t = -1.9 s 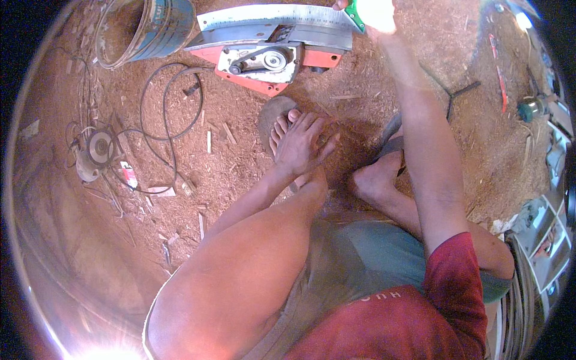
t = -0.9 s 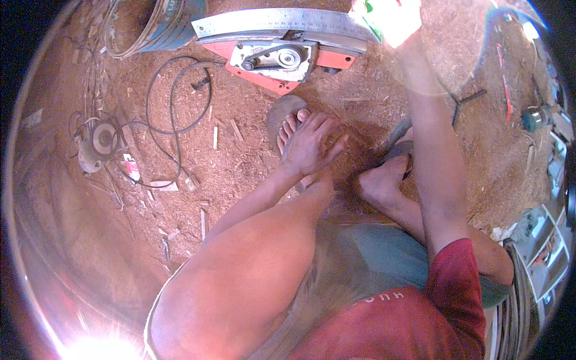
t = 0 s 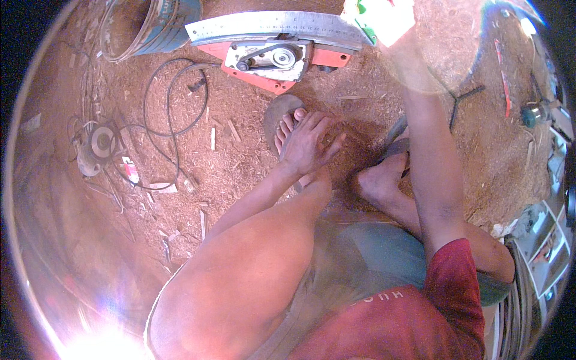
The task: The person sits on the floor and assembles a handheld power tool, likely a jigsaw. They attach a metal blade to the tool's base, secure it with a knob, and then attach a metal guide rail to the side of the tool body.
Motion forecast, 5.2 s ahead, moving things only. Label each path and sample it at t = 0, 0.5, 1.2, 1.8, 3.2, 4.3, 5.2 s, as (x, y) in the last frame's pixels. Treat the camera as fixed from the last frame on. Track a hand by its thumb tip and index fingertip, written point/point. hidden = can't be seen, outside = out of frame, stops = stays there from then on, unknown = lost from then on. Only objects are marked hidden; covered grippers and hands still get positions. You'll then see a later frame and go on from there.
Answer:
steel try square with green handle: (304, 22) (304, 23) (304, 24) (317, 18) (384, 22) stops
left hand: (342, 137)/(337, 121) (341, 137)/(336, 120) (341, 136)/(336, 119) (338, 137)/(328, 120) (205, 137)/(201, 125) (105, 153)/(111, 128) (337, 69)/(347, 25)
right hand: (350, 3)/outside outside outside outside unknown

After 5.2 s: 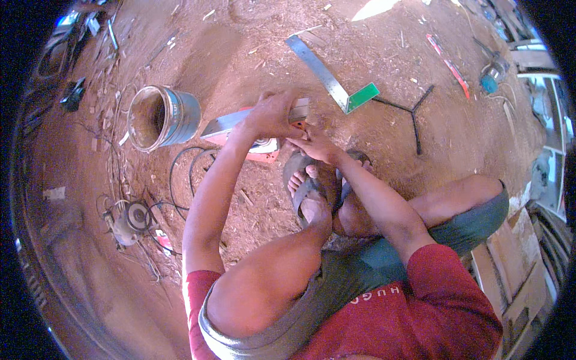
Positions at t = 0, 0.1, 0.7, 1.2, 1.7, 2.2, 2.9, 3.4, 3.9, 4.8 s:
orange electric planer: (258, 135) (252, 138) (239, 159) (252, 155) (245, 151) (259, 152) (243, 150) (249, 151) (242, 150) (246, 152)
left hand: (301, 134)/(298, 98) (287, 134)/(281, 100) (201, 170)/(201, 151) (210, 162)/(216, 152) (211, 149)/(214, 147) (224, 156)/(224, 149) (207, 148)/(211, 145) (214, 150)/(214, 148) (210, 148)/(211, 144) (204, 149)/(213, 140)
right hand: (288, 139)/(289, 130) (277, 143)/(280, 129) (247, 177)/(249, 148) (275, 168)/(278, 155) (266, 164)/(266, 145) (277, 154)/(282, 159) (258, 154)/(265, 165) (263, 156)/(263, 138) (256, 162)/(252, 132) (254, 161)/(262, 159)

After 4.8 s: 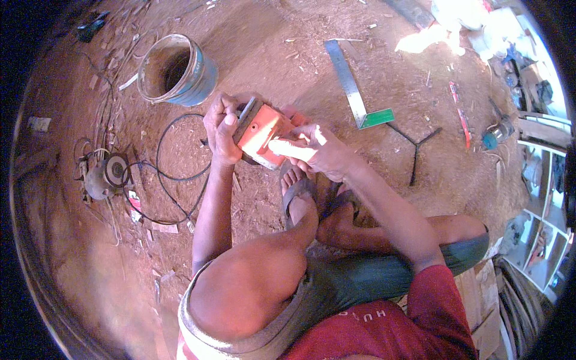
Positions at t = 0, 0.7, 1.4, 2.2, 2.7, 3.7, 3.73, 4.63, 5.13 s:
orange electric planer: (266, 133) (256, 129) (257, 128) (255, 129) (261, 139) (259, 149) (258, 149) (261, 142) (262, 140)
left hand: (232, 113)/(238, 109) (219, 111)/(222, 112) (223, 109)/(227, 110) (219, 113)/(227, 112) (241, 127)/(236, 119) (220, 172)/(211, 160) (225, 172)/(214, 160) (246, 155)/(244, 136) (242, 157)/(238, 139)
right hand: (275, 145)/(279, 146) (273, 146)/(275, 128) (280, 150)/(281, 132) (279, 147)/(284, 137) (273, 153)/(268, 116) (279, 154)/(269, 128) (279, 155)/(269, 128) (272, 153)/(272, 118) (275, 149)/(273, 118)

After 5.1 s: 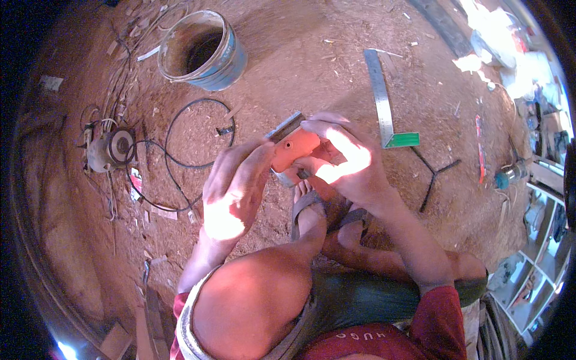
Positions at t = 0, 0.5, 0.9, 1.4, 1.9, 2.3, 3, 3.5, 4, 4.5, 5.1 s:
orange electric planer: (293, 149) (292, 158) (293, 156) (293, 158) (299, 156) (296, 156) (294, 156) (292, 160) (291, 161) stops
left hand: (267, 164)/(269, 146) (265, 174)/(258, 166) (270, 174)/(264, 163) (271, 180)/(262, 165) (284, 185)/(269, 174) (283, 187)/(269, 175) (285, 192)/(269, 176) (284, 199)/(269, 183) (285, 203)/(271, 188) (285, 211)/(272, 192) (282, 208)/(269, 191)
right hand: (304, 161)/(309, 127) (306, 166)/(310, 137) (308, 167)/(312, 138) (309, 168)/(315, 136) (314, 173)/(324, 137) (312, 174)/(320, 138) (316, 171)/(321, 142) (317, 179)/(319, 154) (318, 180)/(318, 161) (316, 187)/(317, 165) (317, 186)/(316, 168)

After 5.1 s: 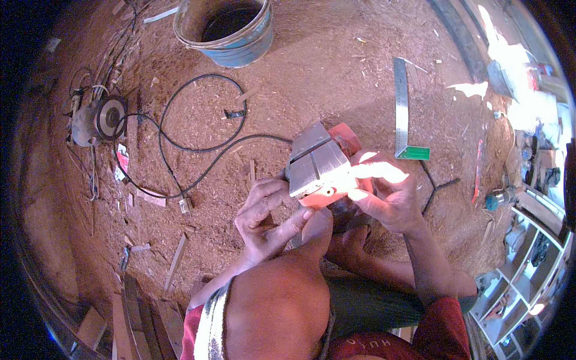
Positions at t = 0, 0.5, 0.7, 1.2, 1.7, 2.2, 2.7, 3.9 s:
orange electric planer: (322, 166) (328, 165) (330, 165) (333, 165) (331, 165) (338, 164) stops
left hand: (309, 214)/(298, 195) (317, 209)/(305, 190) (320, 206)/(306, 190) (321, 204)/(305, 190) (319, 206)/(304, 193) (325, 200)/(309, 186) (327, 198)/(308, 183) (325, 196)/(309, 178)
right hand: (353, 196)/(353, 177) (356, 175)/(366, 162) (355, 174)/(366, 157) (361, 167)/(367, 156) (354, 173)/(364, 156) (364, 163)/(372, 148) (386, 139)/(390, 129) (368, 161)/(369, 147)

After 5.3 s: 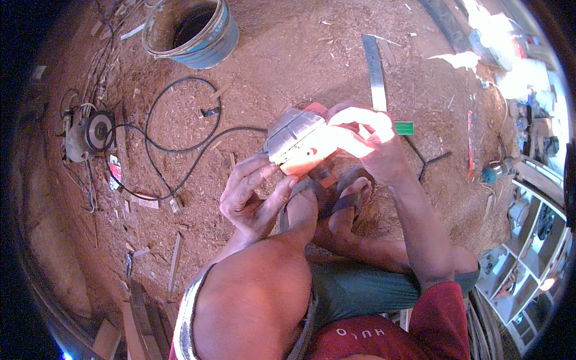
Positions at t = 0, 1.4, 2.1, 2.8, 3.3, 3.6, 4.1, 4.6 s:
orange electric planer: (301, 144) (313, 146) (326, 144) (335, 141) (332, 143) (330, 141) (338, 127) (349, 108)
left hand: (291, 180)/(272, 164) (277, 166)/(336, 118) (298, 167)/(349, 118) (296, 151)/(350, 105) (294, 152)/(344, 107) (294, 152)/(345, 106) (303, 130)/(339, 74) (334, 119)/(342, 66)
right hand: (332, 137)/(328, 127) (333, 134)/(331, 130) (347, 143)/(351, 125) (311, 167)/(356, 112) (310, 168)/(353, 112) (311, 170)/(349, 113) (371, 145)/(382, 126) (230, 163)/(225, 153)

